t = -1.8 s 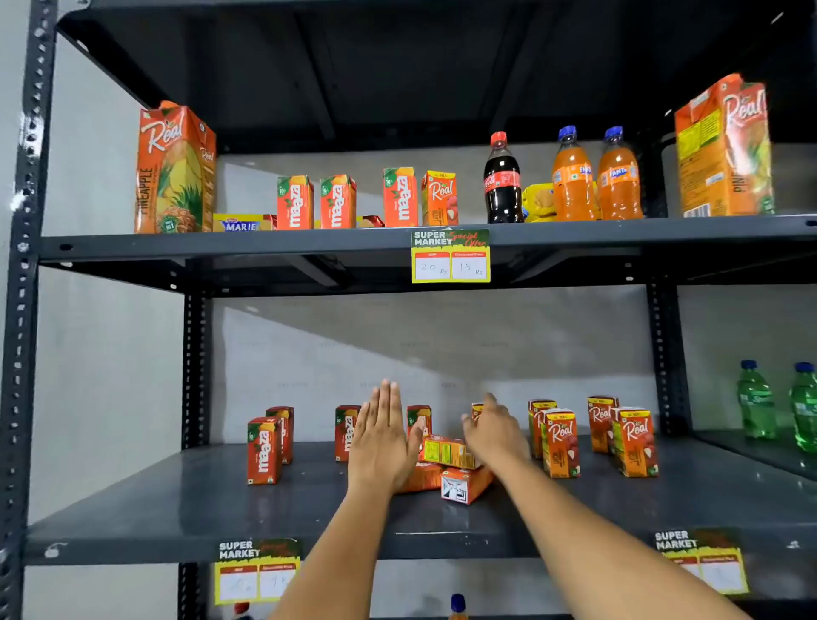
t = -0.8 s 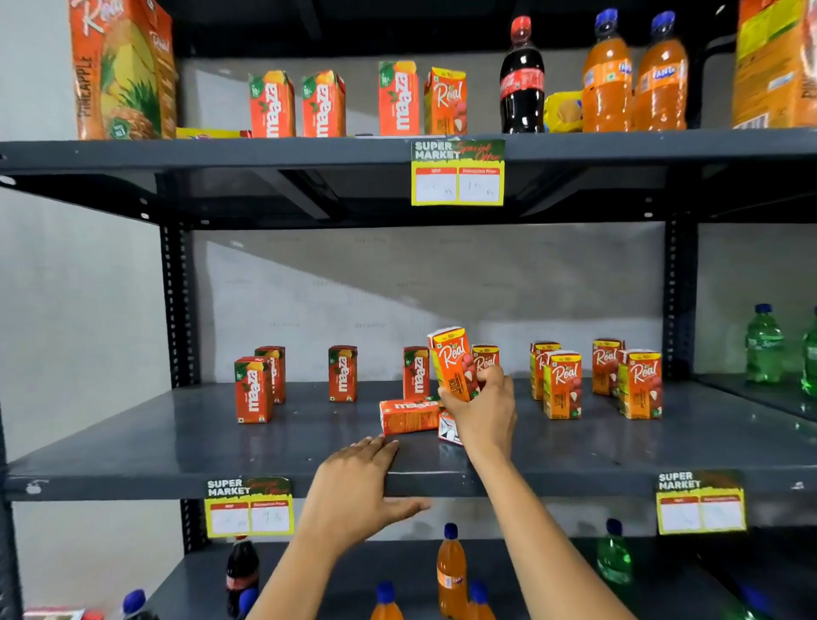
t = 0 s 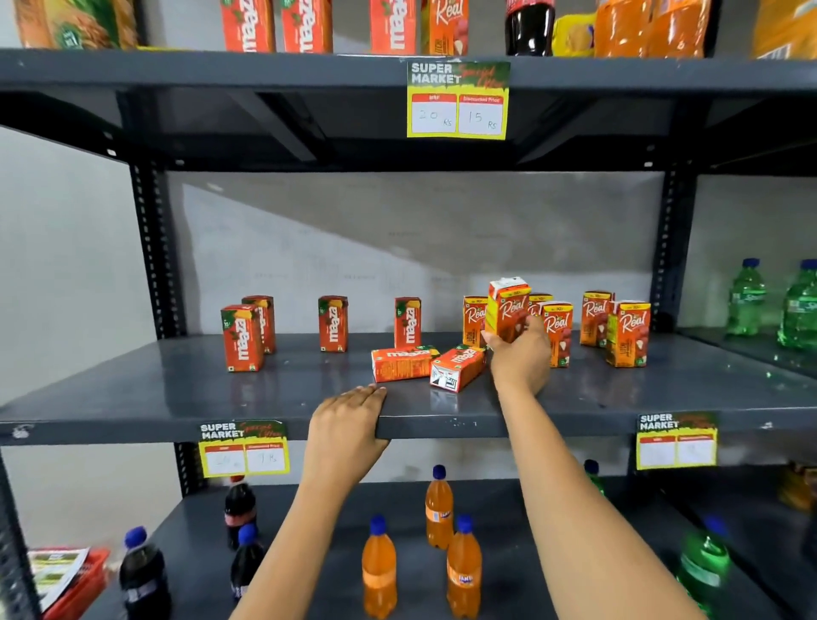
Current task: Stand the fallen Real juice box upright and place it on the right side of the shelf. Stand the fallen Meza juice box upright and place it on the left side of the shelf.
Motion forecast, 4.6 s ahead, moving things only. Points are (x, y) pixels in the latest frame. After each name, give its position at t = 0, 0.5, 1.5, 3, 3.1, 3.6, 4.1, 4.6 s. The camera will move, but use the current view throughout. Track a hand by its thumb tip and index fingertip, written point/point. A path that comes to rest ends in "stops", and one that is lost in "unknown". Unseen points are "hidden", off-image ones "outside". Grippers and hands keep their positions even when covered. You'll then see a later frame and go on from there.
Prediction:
small Real juice box: (507, 309) (492, 369) (444, 432) stops
small Maaza juice box: (457, 367) (457, 367) (466, 430) (326, 434) stops
small Maaza juice box: (403, 363) (403, 363) (403, 363) (403, 363) (403, 363) (367, 467) (298, 468) (382, 449)
left hand: (379, 448)/(377, 410) (381, 486)/(375, 445) (388, 575)/(384, 524) (445, 545)/(424, 484) (463, 553)/(440, 489) (368, 580)/(353, 529) (327, 572)/(310, 525) (383, 557)/(368, 507)
right hand: (489, 335)/(524, 324) (488, 388)/(512, 379) (459, 444)/(499, 440) (441, 481)/(497, 430) (460, 493)/(524, 440) (412, 485)/(441, 465) (350, 443)/(417, 426) (439, 466)/(475, 415)

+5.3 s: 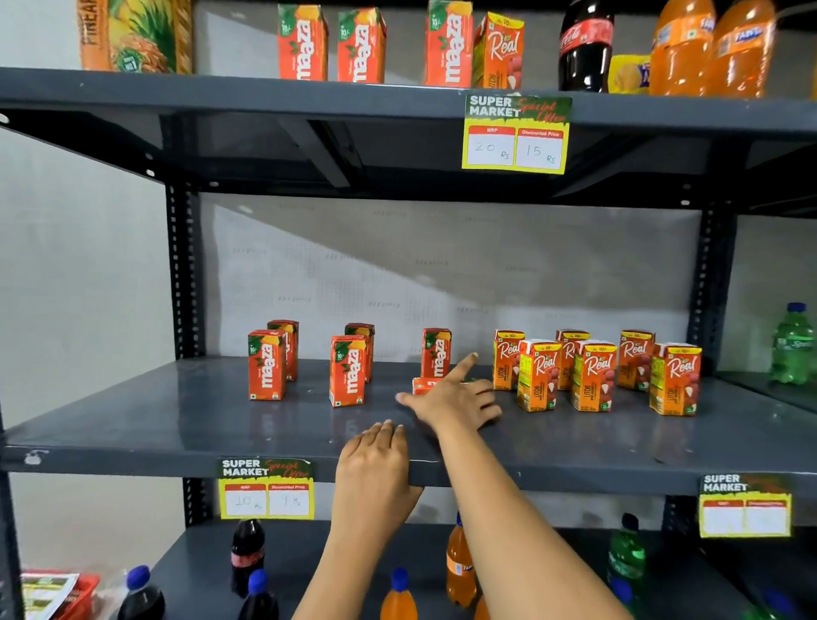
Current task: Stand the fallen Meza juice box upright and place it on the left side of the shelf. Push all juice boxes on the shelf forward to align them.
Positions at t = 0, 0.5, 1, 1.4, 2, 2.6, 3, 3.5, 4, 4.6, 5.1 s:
small Maaza juice box: (347, 371) (347, 371) (347, 371) (347, 371) (347, 371) (357, 377) (354, 363) (384, 361) (378, 354) (317, 359) (256, 364)
small Maaza juice box: (440, 386) (431, 361) (434, 361) (467, 377) (451, 384) (459, 379) (439, 364) (465, 366) (461, 360) (404, 364) (347, 364)
small Real juice box: (594, 376) (594, 376) (594, 376) (594, 376) (594, 376) (594, 376) (594, 376) (594, 376) (594, 376) (594, 376) (466, 379)
left hand: (408, 500)/(393, 455) (410, 497)/(394, 450) (421, 478)/(403, 435) (435, 522)/(420, 468) (418, 483)/(403, 430) (393, 402)/(331, 395) (373, 388)/(333, 384) (398, 389)/(362, 383) (392, 383)/(357, 377) (349, 395)/(298, 382) (418, 416)/(386, 404)
right hand: (396, 395)/(476, 356) (416, 399)/(454, 315) (427, 397)/(447, 325) (481, 406)/(461, 338) (467, 413)/(464, 342) (429, 407)/(485, 394) (423, 388)/(458, 385) (447, 394)/(485, 391) (441, 389)/(479, 384) (400, 403)/(447, 384) (482, 403)/(518, 391)

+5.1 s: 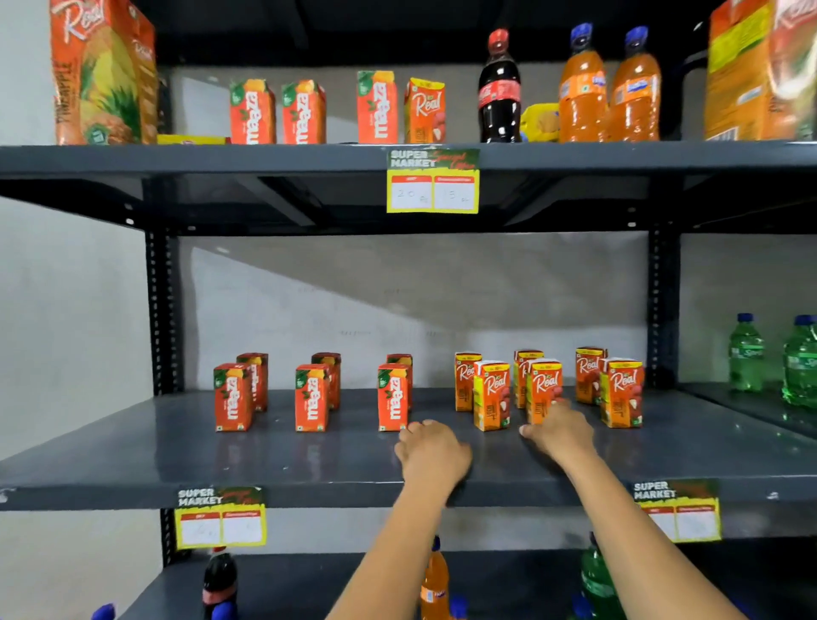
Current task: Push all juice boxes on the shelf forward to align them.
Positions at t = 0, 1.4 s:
small Real juice box: (492, 395) (466, 371)
small Real juice box: (544, 391) (660, 363)
left hand: (457, 440)/(423, 429) (480, 402)/(444, 397)
right hand: (518, 426)/(552, 414) (526, 404)/(553, 399)

